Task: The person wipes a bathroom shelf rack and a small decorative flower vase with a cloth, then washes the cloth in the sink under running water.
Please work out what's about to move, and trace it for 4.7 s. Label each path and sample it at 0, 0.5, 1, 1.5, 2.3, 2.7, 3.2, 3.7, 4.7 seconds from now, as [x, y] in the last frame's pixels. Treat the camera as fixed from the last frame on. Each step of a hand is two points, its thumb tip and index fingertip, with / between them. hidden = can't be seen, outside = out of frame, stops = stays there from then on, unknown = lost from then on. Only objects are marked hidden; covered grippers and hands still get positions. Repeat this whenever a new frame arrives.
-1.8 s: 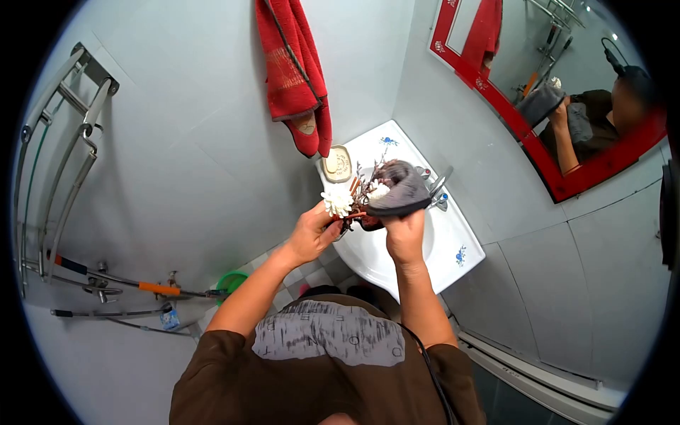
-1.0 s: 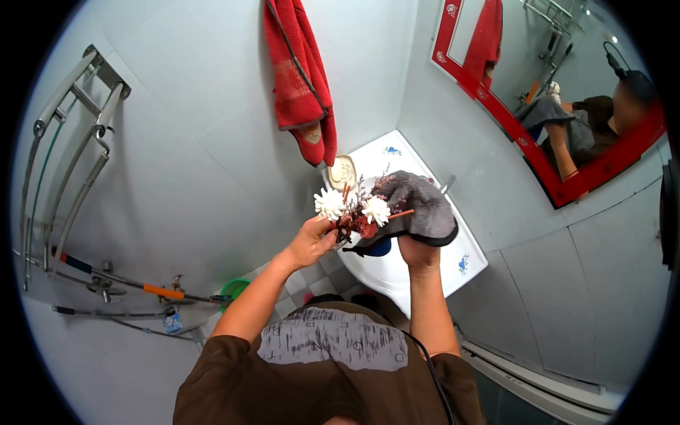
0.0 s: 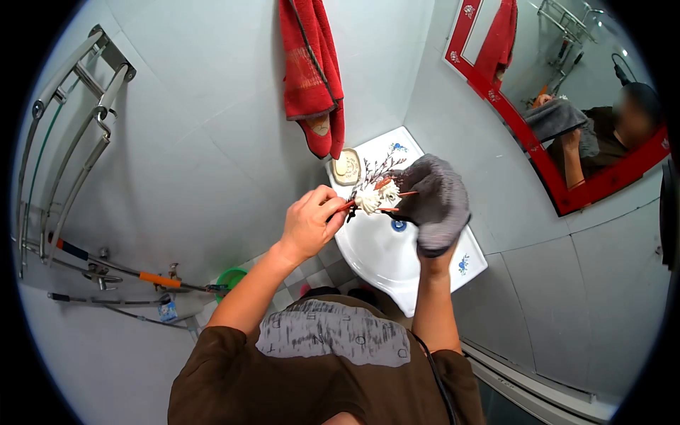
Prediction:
small glass vase with decorative flowers: [370, 200] [358, 205] [360, 193] [324, 189] [344, 194] [339, 193] [347, 200] [357, 204] [312, 213]
gray and blue cleaning cloth: [436, 200] [393, 203] [426, 195] [466, 203] [385, 214] [379, 220] [400, 219] [395, 213] [371, 202]
left hand: [344, 211]/[342, 204] [341, 210]/[342, 201] [347, 213]/[348, 208] [322, 199]/[335, 198] [340, 211]/[349, 199] [338, 208]/[346, 196] [343, 212]/[354, 218] [351, 217]/[358, 219] [299, 231]/[324, 238]
right hand: [420, 216]/[430, 181] [375, 200]/[374, 191] [451, 189]/[429, 172] [494, 206]/[479, 173] [351, 204]/[349, 184] [351, 205]/[357, 195] [377, 197]/[380, 186] [368, 204]/[381, 182] [325, 183]/[325, 171]

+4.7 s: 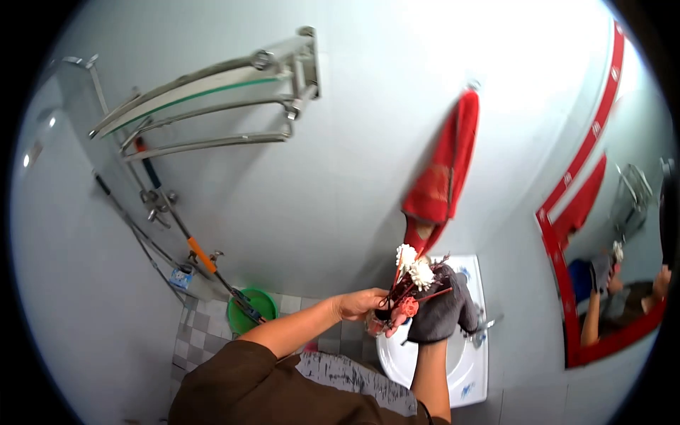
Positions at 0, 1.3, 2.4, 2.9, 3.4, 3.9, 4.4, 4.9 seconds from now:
small glass vase with decorative flowers: [403, 293] [129, 206] [156, 211] [229, 271] [297, 293] [430, 287] [457, 256] [458, 257]
gray and blue cleaning cloth: [443, 306] [228, 56] [150, 112] [171, 162] [376, 351] [385, 374] stops
left hand: [389, 301]/[399, 315] [142, 213]/[157, 218] [172, 220]/[183, 223] [236, 278]/[241, 283] [298, 306]/[303, 307] [421, 311]/[430, 297] [455, 274]/[456, 262] [453, 269]/[455, 254]
right hand: [420, 277]/[422, 269] [216, 53]/[222, 35] [142, 108]/[151, 111] [148, 151]/[147, 143] [392, 344]/[391, 338] [400, 362]/[397, 361] stops

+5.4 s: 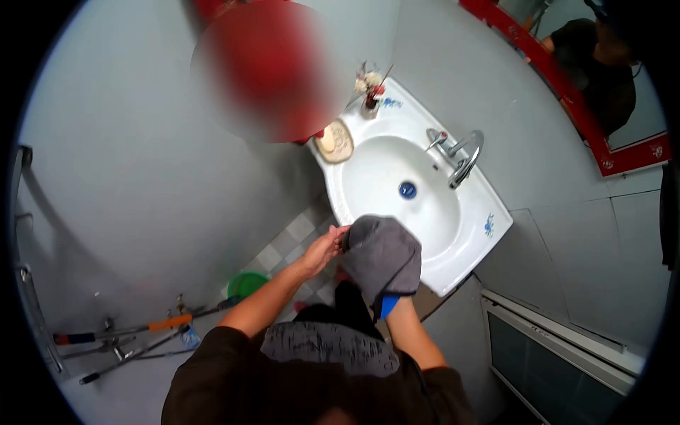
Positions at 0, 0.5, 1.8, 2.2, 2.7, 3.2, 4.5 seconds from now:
gray and blue cleaning cloth: [381, 258] [256, 298] hidden hidden hidden hidden [106, 406]
left hand: [336, 226]/[352, 227] [219, 290]/[226, 273] unknown
right hand: [380, 245]/[374, 240] [228, 290]/[230, 271] unknown

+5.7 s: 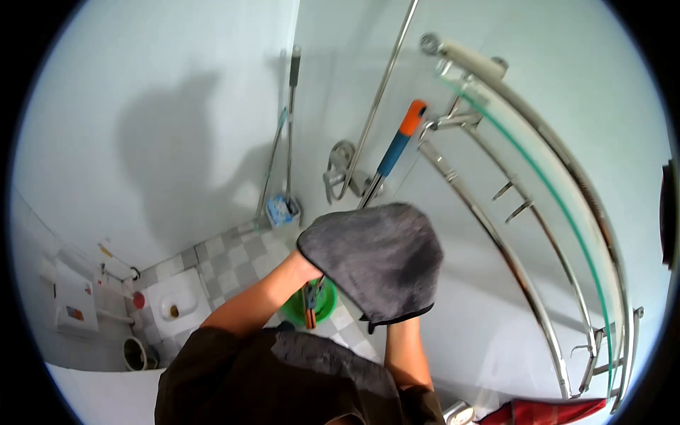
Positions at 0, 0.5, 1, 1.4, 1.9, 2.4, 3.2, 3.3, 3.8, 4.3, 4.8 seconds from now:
gray and blue cleaning cloth: [377, 260] [379, 172] [390, 141] [403, 137] [401, 134] [385, 151] [381, 141] [382, 147] [400, 119] [401, 131] [410, 136]
left hand: [336, 220]/[355, 220] [356, 109]/[385, 88] [416, 70]/[442, 71] [429, 77]/[446, 67] [416, 62]/[440, 60] [404, 122]/[412, 102] [431, 92]/[450, 80] [406, 66]/[421, 63] [449, 50]/[460, 60] [474, 81]/[478, 80] [456, 96]/[458, 88]
right hand: [399, 253]/[403, 237] [369, 218]/[387, 192] [369, 141]/[401, 120] [387, 146]/[418, 130] [392, 151]/[404, 141] [355, 205]/[381, 185] [364, 178]/[388, 162] [354, 177]/[384, 152] [351, 141]/[357, 133] [334, 168]/[354, 152] [374, 160]/[373, 153]

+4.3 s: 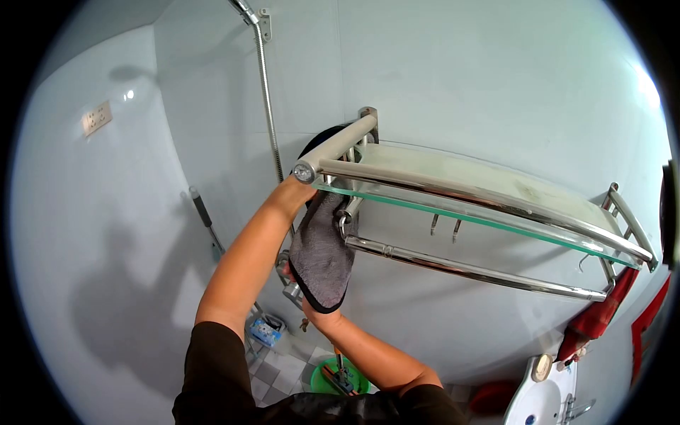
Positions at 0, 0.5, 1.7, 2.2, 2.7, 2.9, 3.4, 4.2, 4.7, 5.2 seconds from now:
gray and blue cleaning cloth: [322, 231] [332, 232] [319, 242] [305, 274] [345, 318] [368, 329] [280, 311] [320, 184] [323, 189] [291, 206]
left hand: [353, 147]/[356, 142] [346, 169]/[344, 159] [339, 168]/[351, 161] [248, 232]/[261, 202] [273, 286]/[290, 267] [293, 300]/[312, 282] [254, 250]/[259, 215] [362, 131]/[367, 114] [343, 147]/[354, 127] [324, 206]/[340, 156]
right hand: [289, 291]/[295, 266] [316, 271]/[312, 264] [305, 278]/[299, 273] [331, 298]/[330, 293] [410, 316]/[413, 302] [443, 323]/[448, 302] [348, 375]/[345, 332] [299, 237]/[298, 215] [311, 235]/[309, 218] [303, 248]/[302, 231]

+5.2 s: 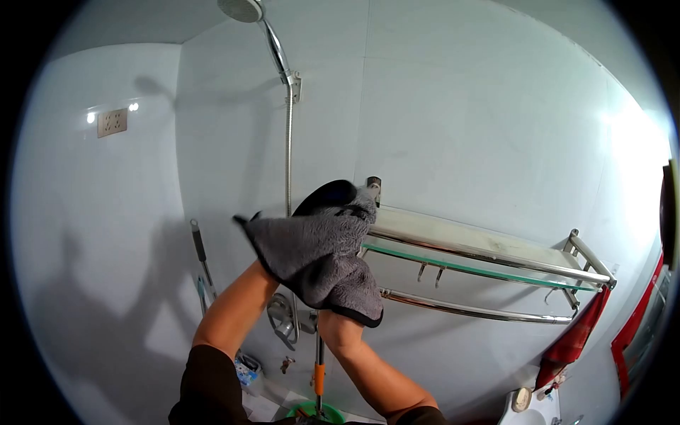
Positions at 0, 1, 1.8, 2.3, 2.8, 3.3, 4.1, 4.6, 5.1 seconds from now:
gray and blue cleaning cloth: [320, 251] [340, 232] [316, 327] [457, 383] [543, 375] [573, 344] [583, 266] [581, 302] [565, 369]
left hand: [351, 252]/[367, 217] [357, 212]/[359, 189] [348, 320]/[352, 300] [432, 382]/[438, 362] [522, 382]/[530, 364] [558, 359]/[562, 340] [567, 301]/[570, 290] [578, 331]/[574, 321] [538, 368]/[537, 357]
right hand: [321, 286]/[322, 272] [316, 274]/[312, 263] [348, 345]/[353, 321] [506, 369]/[508, 351] [574, 368]/[570, 355] [584, 332]/[581, 321] [589, 266]/[587, 254] [598, 279]/[589, 270] [599, 337]/[591, 336]

